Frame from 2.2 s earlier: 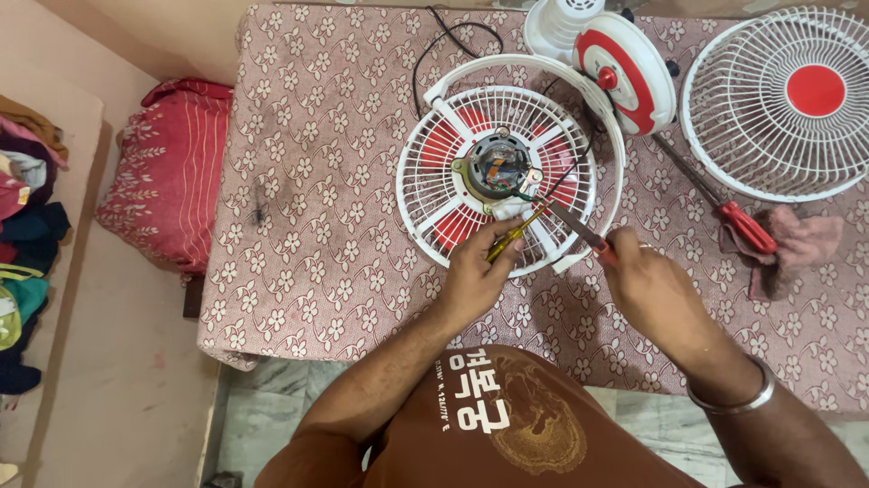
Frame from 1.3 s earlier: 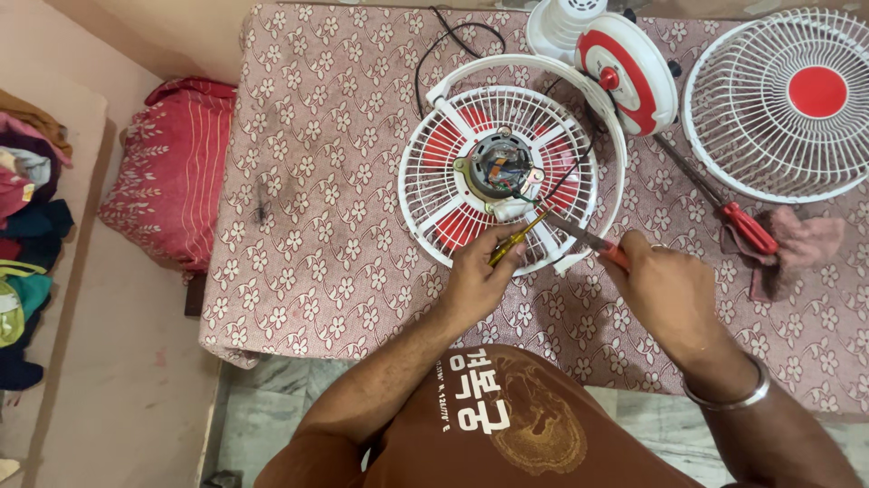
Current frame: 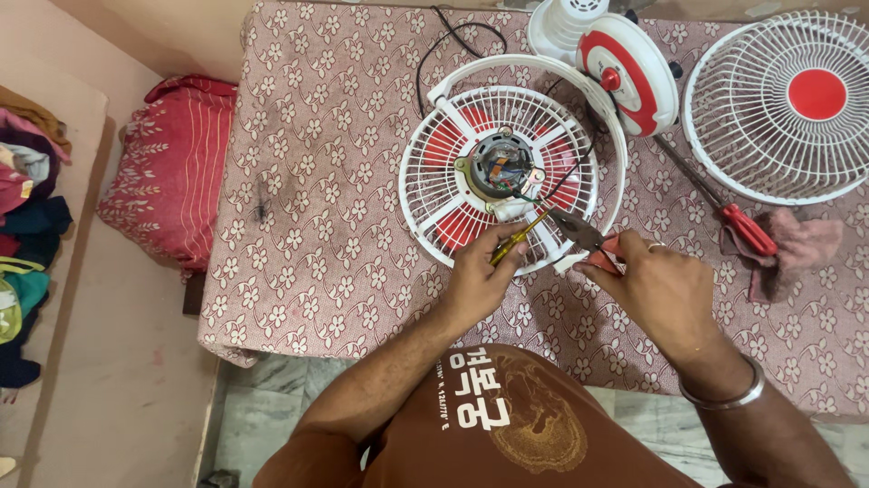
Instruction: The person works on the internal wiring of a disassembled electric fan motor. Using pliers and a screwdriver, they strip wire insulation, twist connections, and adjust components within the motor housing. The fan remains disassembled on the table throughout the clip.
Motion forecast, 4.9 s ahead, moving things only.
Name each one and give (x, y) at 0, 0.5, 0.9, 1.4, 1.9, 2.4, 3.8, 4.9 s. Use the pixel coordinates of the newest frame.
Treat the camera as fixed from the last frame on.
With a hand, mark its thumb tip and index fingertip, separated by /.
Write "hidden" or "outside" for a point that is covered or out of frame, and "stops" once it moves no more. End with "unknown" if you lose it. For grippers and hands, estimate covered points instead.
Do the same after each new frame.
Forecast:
red-handled pliers: (596, 243) (590, 242) (593, 244) (604, 242) (612, 241) (609, 240) (617, 258) (613, 268)
small yellow screwdriver: (512, 241) (511, 242) (513, 242) (518, 247) (522, 249) (521, 247) (492, 239) (464, 226)
left hand: (524, 249)/(526, 228) (521, 251)/(524, 231) (521, 252)/(524, 232) (525, 257)/(529, 237) (529, 259)/(533, 238) (529, 255)/(532, 236) (501, 246)/(502, 229) (469, 243)/(465, 220)
right hand: (583, 269)/(620, 255) (598, 264)/(605, 236) (601, 270)/(605, 235) (600, 251)/(635, 252) (608, 254)/(637, 237) (607, 262)/(621, 225) (617, 271)/(596, 270) (608, 281)/(583, 272)

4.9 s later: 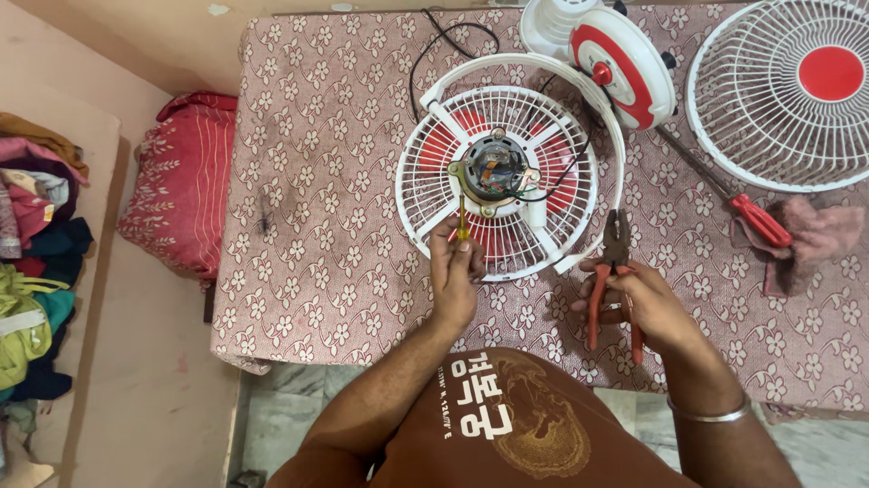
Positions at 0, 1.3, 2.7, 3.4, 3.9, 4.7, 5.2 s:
red-handled pliers: (616, 263) (618, 264) (542, 239) (543, 238) (545, 236) (548, 238) (564, 221)
small yellow screwdriver: (463, 228) (491, 221) (479, 235) stops
left hand: (468, 244)/(463, 222) (493, 224)/(492, 201) (483, 246)/(479, 224) stops
right hand: (612, 276)/(587, 268) (612, 273)/(585, 269) (549, 252)/(545, 269) (548, 251)/(544, 265) (549, 246)/(540, 253) (553, 252)/(540, 254) (567, 231)/(545, 230)

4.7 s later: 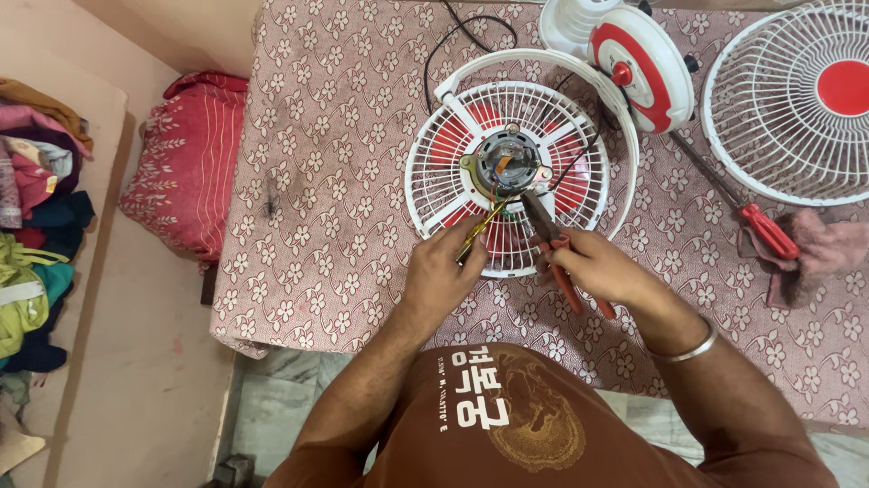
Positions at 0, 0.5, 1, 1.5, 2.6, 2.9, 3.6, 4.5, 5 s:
red-handled pliers: (550, 237) (567, 221) (575, 251) (613, 256) (573, 255) (571, 248) (573, 227) (535, 275) (476, 268)
small yellow screwdriver: (478, 230) (478, 231) (477, 232) (519, 273) (510, 268) (510, 257) (523, 245) (501, 284) (438, 308)
white cylindrical capacitor: (547, 205) (547, 205) (547, 205) (547, 205) (547, 205) (547, 205) (565, 197) (528, 244) (472, 238)
left hand: (483, 237)/(480, 214) (482, 238)/(479, 217) (483, 239)/(480, 217) (523, 283)/(527, 255) (546, 295)/(522, 264) (542, 283)/(525, 266) (552, 258)/(541, 260) (523, 309)/(513, 302) (471, 313)/(447, 312)
right hand: (554, 251)/(541, 253) (569, 231)/(547, 229) (573, 260)/(563, 272) (613, 260)/(581, 253) (580, 270)/(554, 273) (589, 262)/(563, 262) (605, 227)/(579, 211) (566, 285)/(538, 263) (514, 278)/(486, 255)

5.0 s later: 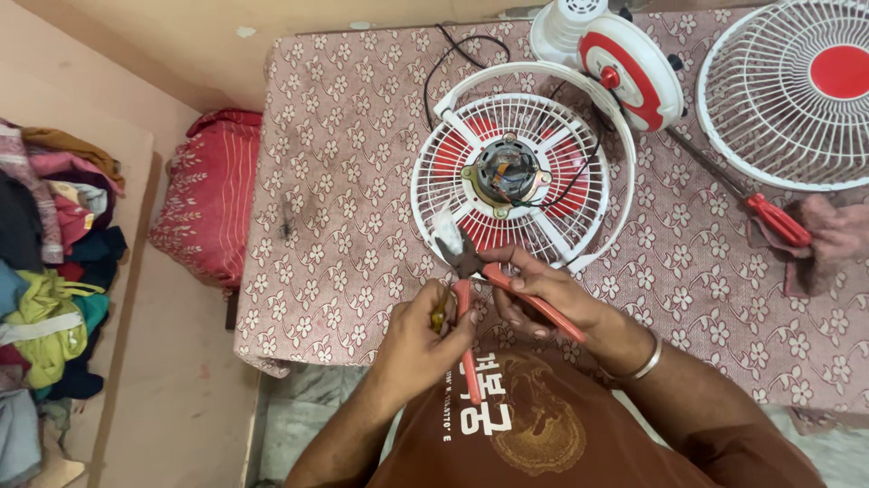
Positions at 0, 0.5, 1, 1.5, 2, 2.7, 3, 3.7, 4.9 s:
red-handled pliers: (474, 272) (511, 207) (520, 203) (533, 199) (607, 206) (665, 233) (670, 230) (659, 222) (557, 217)
small yellow screwdriver: (439, 313) (455, 257) (466, 250) (477, 246) (548, 244) (645, 253) (643, 250) (608, 270) (478, 233)
white cylindrical capacitor: (447, 230) (507, 153) (518, 151) (534, 146) (620, 154) (669, 199) (665, 194) hidden (647, 198)
left hand: (471, 317)/(448, 317) (484, 247)/(469, 259) (493, 240)/(481, 248) (507, 236)/(499, 239) (572, 242)/(562, 247) (637, 267)/(642, 256) (634, 264)/(636, 262) (635, 277)/(623, 267) (480, 244)/(478, 219)
right hand: (512, 280)/(483, 260) (540, 241)/(528, 200) (545, 230)/(535, 192) (559, 224)/(550, 187) (628, 234)/(624, 198) (691, 248)/(682, 227) (697, 249)/(692, 227) (670, 244)/(646, 233) (570, 235)/(554, 234)

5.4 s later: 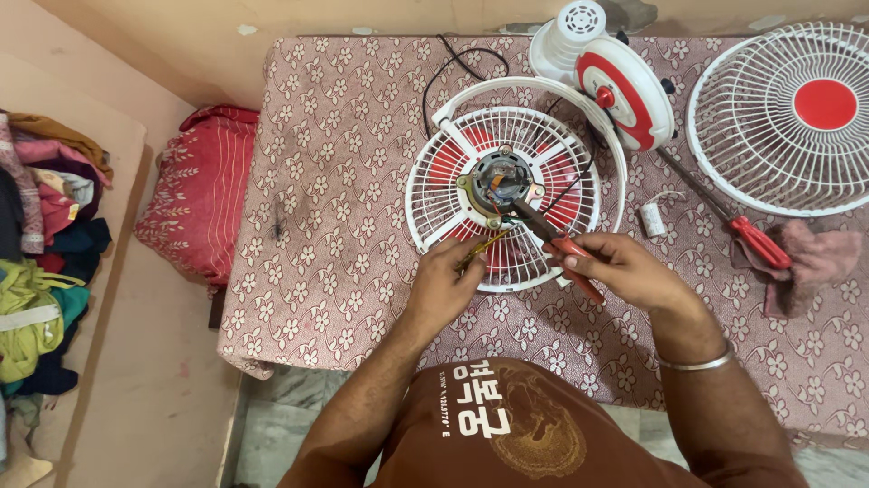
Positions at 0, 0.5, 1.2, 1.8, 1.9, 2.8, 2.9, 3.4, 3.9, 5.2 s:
red-handled pliers: (555, 239) (556, 238) (556, 239) (556, 237) (556, 237) (555, 235) (555, 235) (590, 206) (605, 197) (606, 197)
small yellow screwdriver: (478, 249) (479, 248) (479, 245) (480, 245) (480, 245) (482, 247) (482, 247) (481, 248) (477, 221) (500, 226)
left hand: (482, 259)/(480, 237) (482, 258)/(480, 238) (480, 255)/(480, 233) (482, 257)/(480, 235) (482, 256)/(480, 234) (483, 256)/(483, 234) (482, 257)/(482, 235) (483, 258)/(482, 235) (479, 241)/(484, 219) (502, 238)/(501, 213)
right hand: (567, 261)/(554, 260) (566, 262)/(555, 261) (566, 263)/(554, 258) (565, 260)/(553, 253) (565, 259)/(553, 253) (561, 255)/(553, 252) (561, 257)/(555, 251) (605, 229)/(611, 211) (625, 204)/(632, 187) (624, 206)/(629, 191)

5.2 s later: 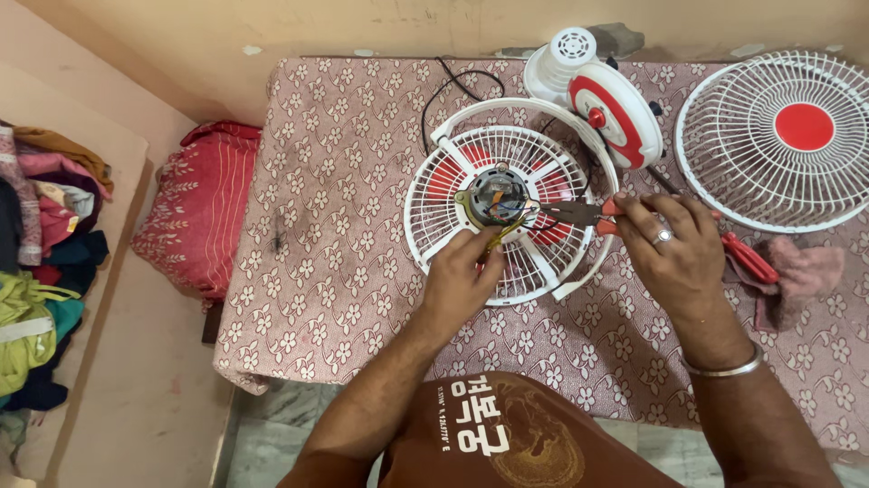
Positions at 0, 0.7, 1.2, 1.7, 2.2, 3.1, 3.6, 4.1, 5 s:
red-handled pliers: (597, 214) (598, 217) (600, 222) (624, 209) (590, 223) (579, 231) (575, 231) (589, 220) (594, 209)
small yellow screwdriver: (496, 241) (507, 252) (502, 240) (494, 237) (496, 238) (499, 244) (499, 244) (506, 235) (511, 233)
left hand: (498, 253)/(497, 229) (507, 266)/(508, 244) (502, 247)/(503, 229) (497, 243)/(497, 226) (499, 247)/(501, 228) (499, 256)/(499, 238) (497, 258)/(497, 240) (502, 246)/(513, 234) (503, 242)/(514, 233)
right hand: (615, 223)/(620, 209) (615, 225)/(618, 208) (617, 231)/(623, 219) (632, 221)/(639, 213) (609, 251)/(598, 243) (605, 256)/(588, 252) (600, 254)/(582, 252) (612, 244)/(603, 222) (603, 225)/(620, 209)

